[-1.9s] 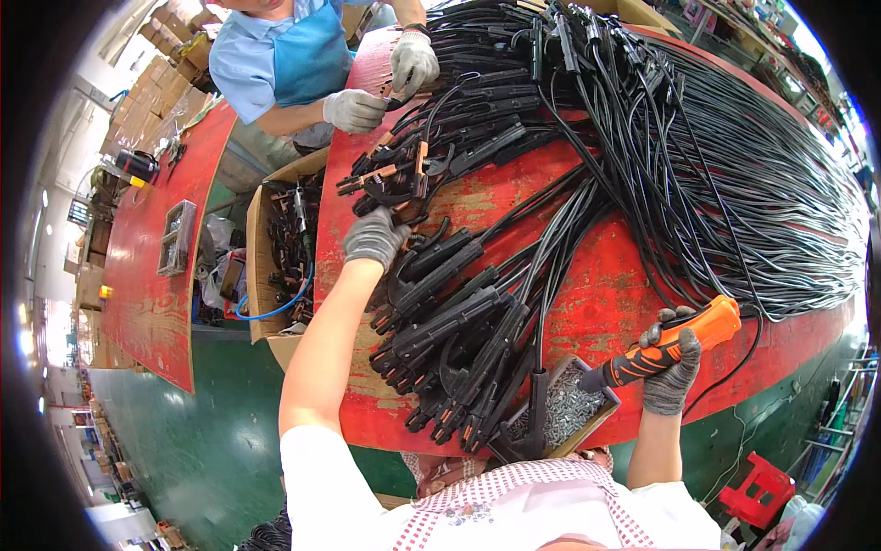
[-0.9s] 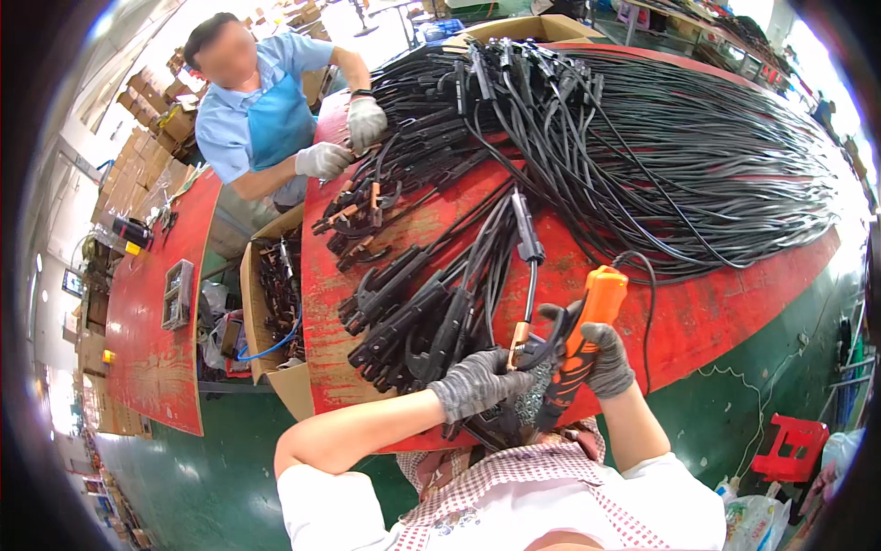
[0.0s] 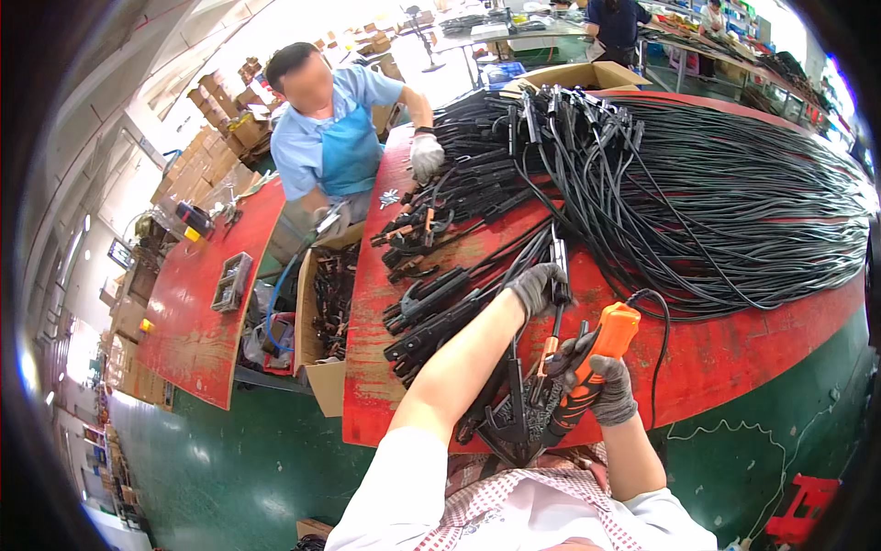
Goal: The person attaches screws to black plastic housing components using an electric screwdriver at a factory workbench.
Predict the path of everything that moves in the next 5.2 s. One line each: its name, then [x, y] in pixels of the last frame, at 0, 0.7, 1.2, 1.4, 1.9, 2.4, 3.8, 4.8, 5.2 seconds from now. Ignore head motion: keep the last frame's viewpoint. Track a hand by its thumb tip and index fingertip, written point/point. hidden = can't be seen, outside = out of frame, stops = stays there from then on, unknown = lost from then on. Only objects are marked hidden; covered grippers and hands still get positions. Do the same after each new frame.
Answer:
orange electric screwdriver: [595, 365] [586, 358] [594, 372] [625, 379] [634, 400] [621, 393] [608, 333] stops
black electrode holder with cable: [553, 351] [541, 347] [530, 355] [521, 348] [514, 342] stops
left hand: [572, 274]/[568, 280] [554, 291]/[556, 305] [521, 326]/[553, 342] [500, 337]/[534, 342] [498, 340]/[516, 355] [502, 357]/[515, 367] [487, 350]/[514, 362] [500, 359]/[509, 370] [495, 353]/[511, 365]
right hand: [599, 360]/[584, 346] [595, 342]/[579, 333] [599, 353]/[588, 348] [635, 360]/[624, 348] [632, 404]/[631, 375] [601, 397]/[601, 372] [631, 330]/[626, 290] [633, 337]/[628, 293] [621, 337]/[621, 294]

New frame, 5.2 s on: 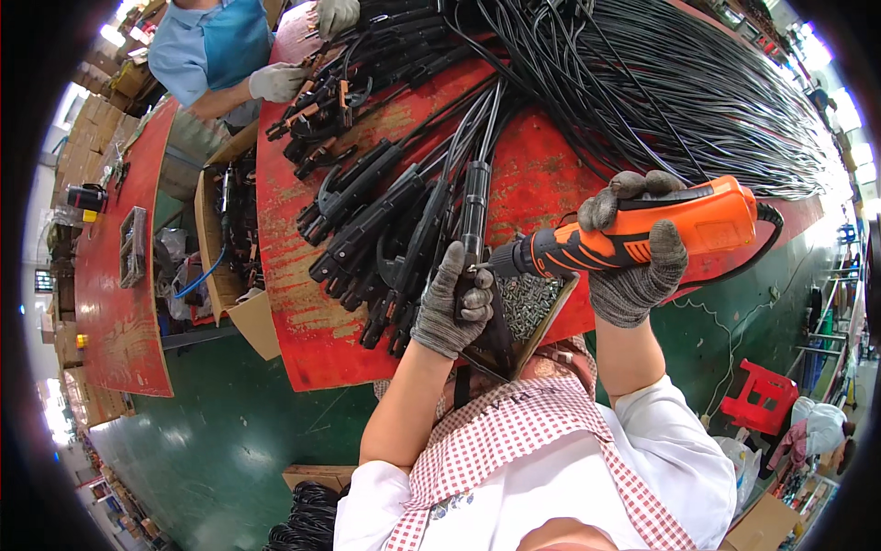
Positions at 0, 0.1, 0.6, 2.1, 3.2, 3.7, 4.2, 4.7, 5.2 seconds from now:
orange electric screwdriver: [640, 231] [639, 223] [606, 178] [657, 234] [639, 241] [615, 218] [612, 201] [651, 229] [585, 235]
black electrode holder with cable: [490, 337] [490, 337] [490, 337] [491, 305] [447, 291] [447, 291] [447, 291] [447, 291] hidden
black electrode holder with cable: hidden hidden hidden hidden hidden hidden [318, 171] [318, 141] [514, 216]
left hand: [454, 248]/[478, 261] [449, 246]/[481, 259] [454, 247]/[486, 253] [515, 313]/[472, 308] [406, 276]/[383, 221] [294, 168]/[288, 172] [331, 169]/[316, 174] [324, 142]/[303, 147] [507, 207]/[516, 218]
right hand: [667, 233]/[654, 174] [658, 226]/[641, 166] [565, 248]/[530, 183] [673, 229]/[659, 200] [657, 231]/[639, 202] [635, 207]/[619, 184] [627, 185]/[615, 171] [662, 220]/[649, 200] [601, 219]/[572, 203]

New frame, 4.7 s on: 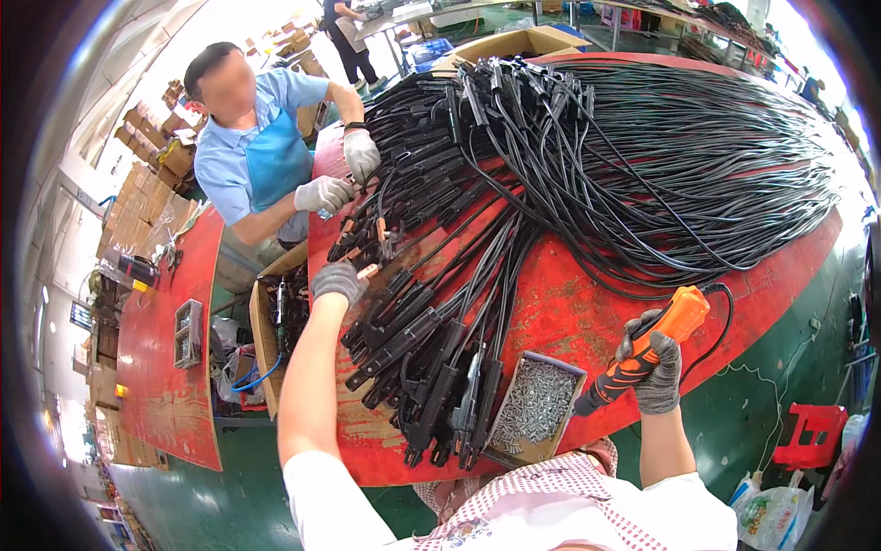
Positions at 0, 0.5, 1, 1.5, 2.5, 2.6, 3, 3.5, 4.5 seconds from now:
orange electric screwdriver: [650, 347] [591, 363] [604, 349] [606, 343] [658, 394] [652, 404] [628, 402] [625, 395] [636, 382]
black electrode holder with cable: [361, 275] [529, 353] [534, 347] [544, 337] [498, 346] stops
left hand: [367, 278]/[348, 280] [524, 344]/[533, 351] [484, 238]/[506, 250] [515, 229]/[521, 236] [475, 350]/[515, 349] [480, 352]/[503, 357] [484, 355]/[509, 367] stops
right hand: [658, 339]/[649, 318] [602, 349]/[580, 334] [617, 334]/[590, 324] [620, 321]/[594, 316] [671, 395]/[669, 353] [659, 408]/[663, 365] [616, 410]/[608, 374] [609, 400]/[608, 366] [662, 381]/[656, 332]

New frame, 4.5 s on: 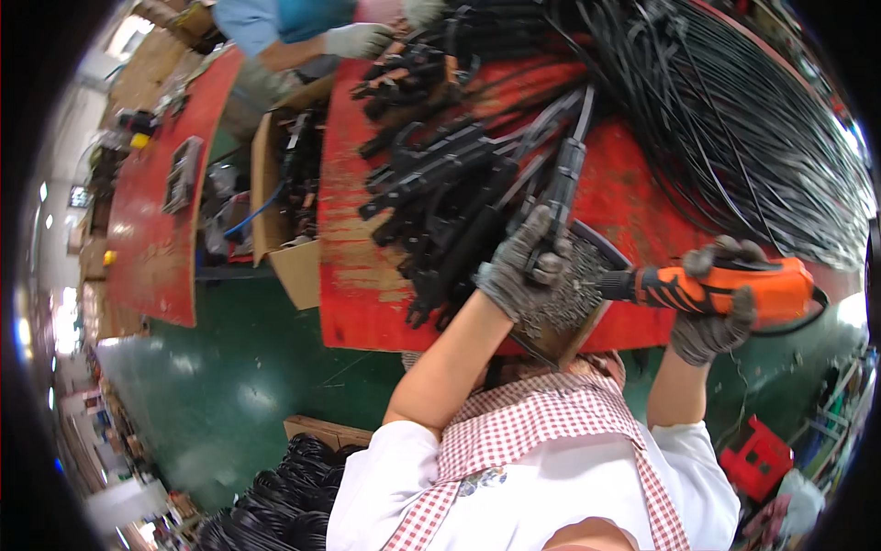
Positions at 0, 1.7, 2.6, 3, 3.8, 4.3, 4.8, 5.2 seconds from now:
orange electric screwdriver: [716, 288] [718, 231] [675, 129] [674, 149] [755, 243] [726, 229] [715, 219] [705, 215]
black electrode holder with cable: [557, 207] [553, 201] [547, 237] [547, 234] [483, 134] [442, 128] stops
black electrode holder with cable: hidden hidden hidden hidden hidden [437, 85] [419, 46] [398, 111]
left hand: [539, 207]/[559, 226] [541, 214]/[550, 234] [540, 209]/[562, 225] [540, 208]/[562, 224] [475, 151]/[466, 135] [456, 91]/[431, 97] [434, 47]/[410, 46] [415, 120]/[389, 117]
right hand: [746, 296]/[746, 243] [746, 238]/[747, 177] [622, 177]/[613, 100] [625, 208]/[596, 148] [781, 250]/[779, 203] [741, 227]/[738, 195] [729, 213]/[727, 188] [716, 207]/[714, 185]

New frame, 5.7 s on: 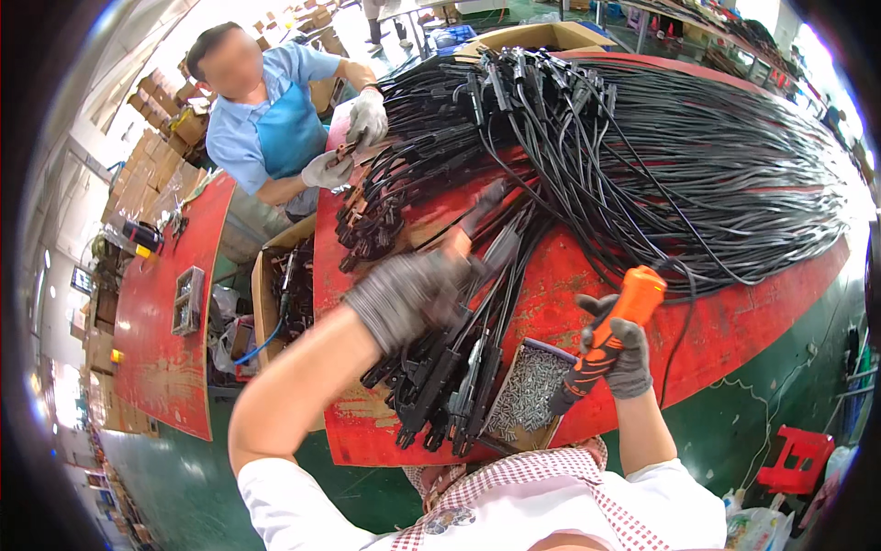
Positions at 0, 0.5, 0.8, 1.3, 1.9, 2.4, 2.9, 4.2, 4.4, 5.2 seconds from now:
orange electric screwdriver: [611, 335] [602, 344] [601, 361] [575, 350] [570, 359] [635, 357] [609, 356] [613, 351] [602, 343] [589, 333]
black electrode holder with cable: [452, 262] [543, 341] [540, 337] [513, 331] [511, 351] [478, 333] [491, 340] stops
left hand: [458, 266]/[467, 273] [499, 235]/[519, 252] [542, 224]/[538, 242] [507, 275]/[519, 295] [512, 329]/[547, 335] [455, 338]/[499, 332] [474, 350]/[496, 356] [466, 342]/[501, 358] stops
right hand: [622, 323]/[609, 302] [609, 336]/[582, 319] [614, 345]/[588, 330] [584, 325]/[562, 321] [575, 329]/[556, 324] [637, 345]/[634, 323] [595, 354]/[602, 324] [650, 347]/[643, 294] [633, 339]/[626, 290] [573, 347]/[566, 291]

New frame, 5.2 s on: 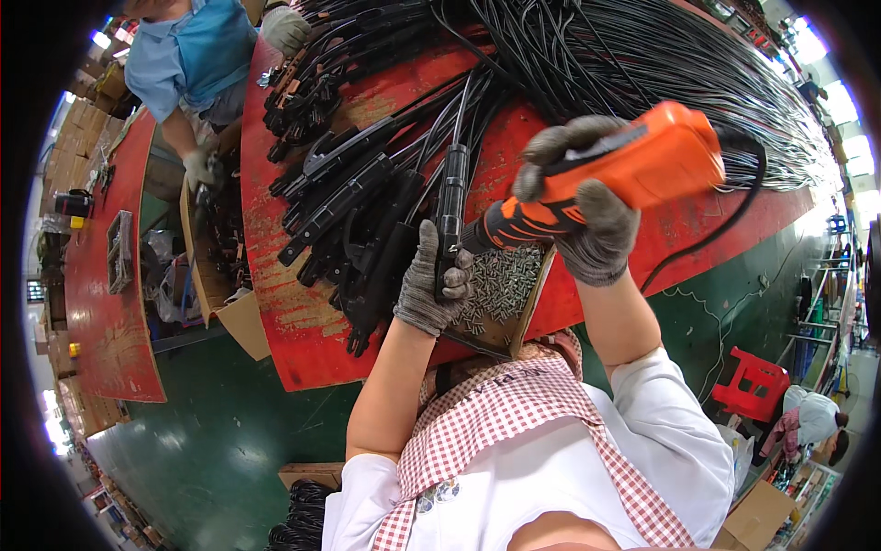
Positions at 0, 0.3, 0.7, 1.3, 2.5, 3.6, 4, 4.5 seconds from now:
orange electric screwdriver: [603, 176] [548, 143] [534, 144] [598, 177] [580, 156] [565, 164] [600, 179] [545, 191]
black electrode holder with cable: hidden hidden hidden hidden [320, 139] [325, 161] [302, 131] [387, 191]
left hand: [430, 226]/[462, 238] [430, 228]/[462, 234] [429, 223]/[461, 227] [435, 223]/[454, 236] [352, 138]/[309, 136] [327, 156]/[308, 161] [299, 120]/[305, 134] [392, 190]/[390, 207]
right hand: [587, 191]/[567, 128] [499, 193]/[481, 131] [480, 208]/[460, 146] [620, 172]/[602, 128] [596, 141]/[586, 127] [577, 145]/[568, 132] [617, 161]/[606, 147] [551, 171]/[531, 164]

